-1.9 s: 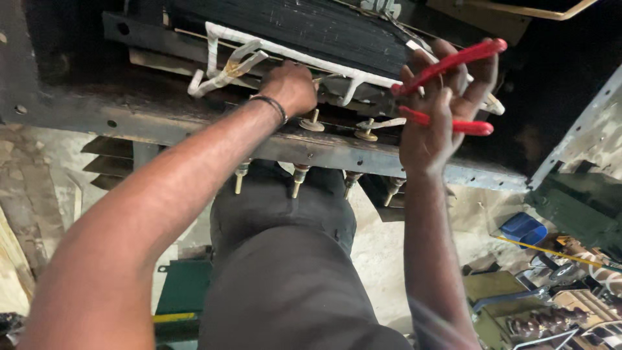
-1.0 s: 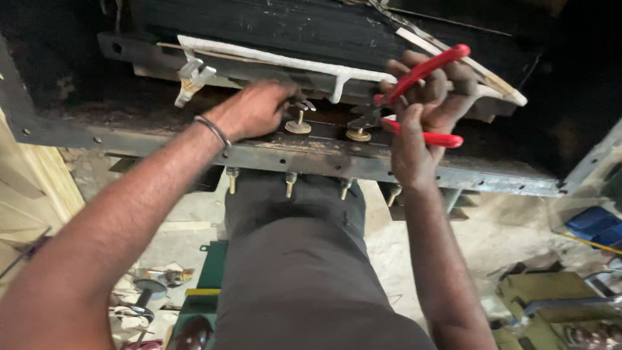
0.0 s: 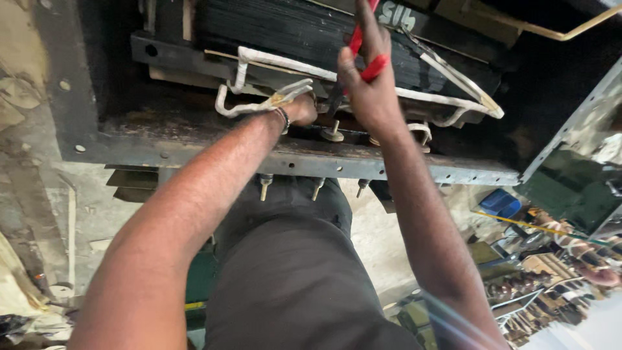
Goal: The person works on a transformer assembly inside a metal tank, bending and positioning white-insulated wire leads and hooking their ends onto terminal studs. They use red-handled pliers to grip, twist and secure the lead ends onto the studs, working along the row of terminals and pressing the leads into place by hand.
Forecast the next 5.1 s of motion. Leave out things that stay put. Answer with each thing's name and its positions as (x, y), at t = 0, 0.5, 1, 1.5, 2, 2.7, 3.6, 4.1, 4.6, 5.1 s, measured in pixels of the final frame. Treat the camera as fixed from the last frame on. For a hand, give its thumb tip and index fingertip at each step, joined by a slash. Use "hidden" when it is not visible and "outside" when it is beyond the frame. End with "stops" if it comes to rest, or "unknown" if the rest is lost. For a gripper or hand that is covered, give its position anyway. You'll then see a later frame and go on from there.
red-handled pliers: (354, 64) (341, 53) (351, 33) (377, 28) (389, 31) (376, 44) (390, 36) (379, 49) (369, 61) (380, 76)
white-insulated wire lead: (319, 107) hidden hidden hidden hidden hidden hidden (312, 109) (308, 105) (304, 100)
left hand: (315, 109)/(315, 95) (335, 107)/(337, 94) (348, 92)/(345, 83) outside (367, 7)/(371, 11) (391, 33)/(376, 15) (393, 27)/(386, 33) unknown
right hand: (343, 53)/(369, 4) (318, 50)/(349, 15) (333, 15)/(340, 7) (373, 29)/(368, 21) (367, 21)/(366, 8) (355, 25)/(371, 3) (368, 18)/(371, 24) unknown

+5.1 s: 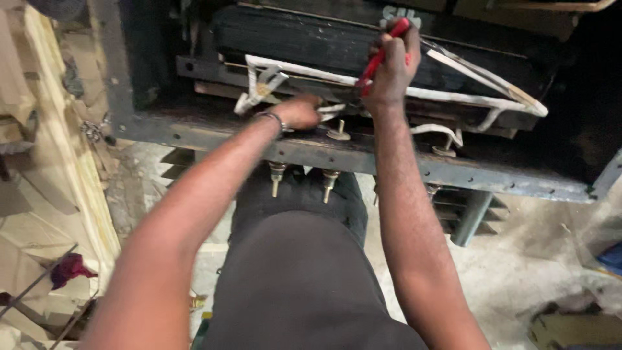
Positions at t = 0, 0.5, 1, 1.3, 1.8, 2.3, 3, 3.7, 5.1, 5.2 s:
red-handled pliers: (374, 70) (370, 58) (378, 52) (386, 46) (390, 61) (393, 58) (380, 61) (414, 74) (369, 102) (364, 107)
white-insulated wire lead: (328, 111) (331, 104) (348, 92) (351, 95) (357, 101) (358, 104) (344, 98) (344, 106) (347, 112) (343, 115)
left hand: (327, 114)/(324, 107) (353, 97)/(338, 98) (356, 93)/(340, 95) (360, 88)/(353, 86) (359, 99)/(360, 100) (353, 119)/(355, 116) (338, 118)/(350, 99) (342, 111)/(338, 117) stops
right hand: (391, 25)/(394, 14) (385, 13)/(387, 0) (409, 4)/outside outside/(409, 0) (423, 11)/(418, 7) (424, 8)/(421, 11) (411, 15)/(409, 8) (509, 92)/(467, 52) (383, 105)/(374, 88) (379, 106)/(371, 91)

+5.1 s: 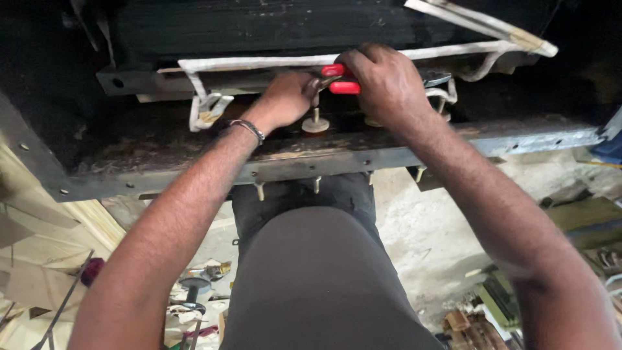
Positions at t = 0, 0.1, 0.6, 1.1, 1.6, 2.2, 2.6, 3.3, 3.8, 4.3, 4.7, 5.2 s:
red-handled pliers: (342, 80) (337, 87) (327, 105) (339, 97) (514, 144) (517, 147) (468, 58) (475, 58) (433, 127) (421, 89) (417, 58) (413, 59)
white-insulated wire lead: (319, 86) (315, 90) (315, 96) (317, 94) (301, 100) (302, 94) (302, 94) (302, 94) (302, 94) (282, 99) (268, 103) (273, 99)
left hand: (315, 83)/(313, 94) (316, 87)/(314, 97) (314, 106)/(323, 98) (313, 97)/(313, 99) (292, 105)/(289, 97) (276, 108)/(278, 28) (272, 95)/(284, 60) (415, 112)/(378, 58) (421, 142)/(405, 115) (344, 96)/(314, 64) (329, 75)/(317, 66) (313, 51)/(319, 66)
right hand: (359, 80)/(345, 63) (355, 82)/(342, 67) (339, 91)/(336, 83) (351, 93)/(344, 75) (609, 142)/(555, 127) (606, 150)/(569, 138) (559, 38)/(547, 11) (579, 33)/outside (455, 136)/(483, 85) (431, 122)/(441, 122) (423, 84)/(448, 73) (420, 83)/(448, 56)

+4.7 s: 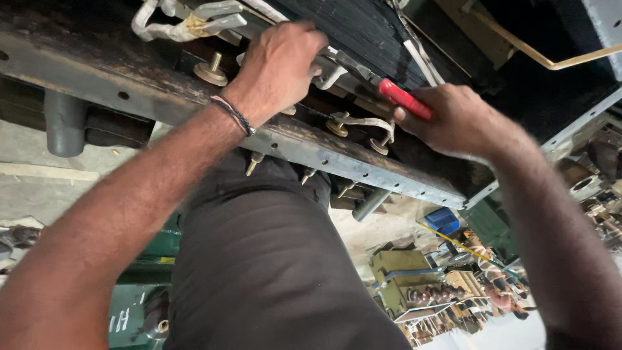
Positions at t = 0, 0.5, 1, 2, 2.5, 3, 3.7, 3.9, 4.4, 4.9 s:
red-handled pliers: (397, 94) (395, 93) (392, 98) (408, 108) (420, 94) (410, 80) (394, 73) (393, 82) (396, 90) (383, 105)
white-insulated wire lead: (243, 59) (248, 59) (249, 62) (295, 56) (298, 56) (303, 59) (312, 62) (317, 66) (307, 82) (293, 89)
left hand: (318, 68)/(311, 52) (310, 36)/(310, 54) (302, 52)/(314, 55) (292, 55)/(276, 65) (296, 54)/(282, 73) (298, 57)/(280, 77) (303, 58)/(284, 56) (307, 62)/(295, 62) (302, 75)/(288, 81) (287, 83)/(273, 89)
right hand: (395, 117)/(410, 118) (395, 115)/(417, 105) (405, 130)/(412, 101) (409, 143)/(406, 118) (417, 119)/(425, 101) (447, 103)/(430, 92) (430, 77)/(440, 42) (426, 98)/(430, 60) (420, 91)/(427, 75) (399, 115)/(412, 96)

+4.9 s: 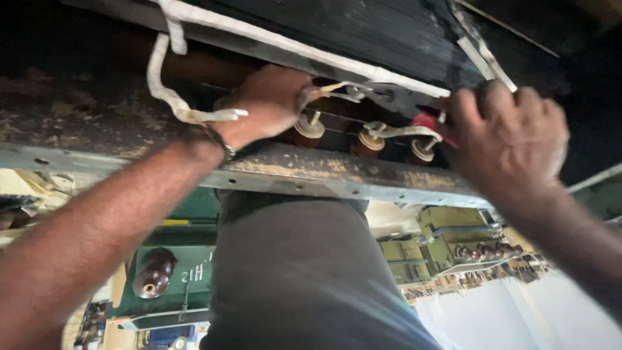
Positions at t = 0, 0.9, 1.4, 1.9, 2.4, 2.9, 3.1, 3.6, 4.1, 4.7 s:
red-handled pliers: (430, 117) (408, 141) (434, 269) (371, 230) (375, 210) (458, 232) (486, 222) (426, 250) (398, 213) (393, 201)
white-insulated wire lead: (325, 90) (346, 78) (327, 78) (309, 77) (291, 77) stops
white-insulated wire lead with forked end: (187, 114) (187, 114) (187, 114) (187, 114) (187, 114) (170, 39) (188, 30) (171, 52) (149, 55) (124, 9)
left hand: (316, 95)/(302, 100) (350, 71)/(341, 69) (367, 71)/(362, 65) (365, 61)/(354, 52) (166, 120)/(149, 97) (181, 59)/(193, 58) (193, 57)/(191, 67) (161, 78)/(180, 74) (162, 68)/(164, 82) (135, 16)/(143, 32)
right hand: (449, 131)/(468, 105) (439, 161)/(451, 121) (421, 277)/(442, 256) (358, 238)/(365, 223) (367, 224)/(368, 207) (442, 240)/(478, 224) (461, 218)/(478, 209) (431, 241)/(441, 240) (399, 208)/(406, 209) (390, 203)/(398, 209)

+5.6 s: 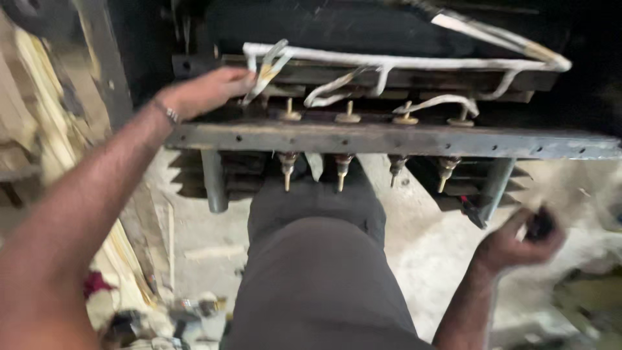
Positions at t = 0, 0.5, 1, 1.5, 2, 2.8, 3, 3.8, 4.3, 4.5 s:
white-insulated wire lead with forked end: (262, 78) (289, 95) (301, 116) (295, 122) (279, 112) (245, 102) (241, 104) (242, 72) (254, 80) (254, 88)
left hand: (257, 79)/(264, 83) (281, 91)/(264, 115) (296, 109)/(271, 132) (275, 99)/(259, 122) (265, 105)/(242, 123) (232, 110)/(217, 67) (228, 108)/(220, 79) (194, 50)/(209, 55) (197, 60)/(198, 63) (201, 66)/(202, 69)
right hand: (530, 207)/(548, 207) (302, 81)/(298, 65) (317, 96)/(307, 85) (304, 106)/(303, 97) (291, 107)/(289, 92) (252, 114)/(245, 80) (244, 107)/(259, 95) (240, 73)/(248, 61) (250, 69)/(257, 68) (265, 82)/(262, 77)

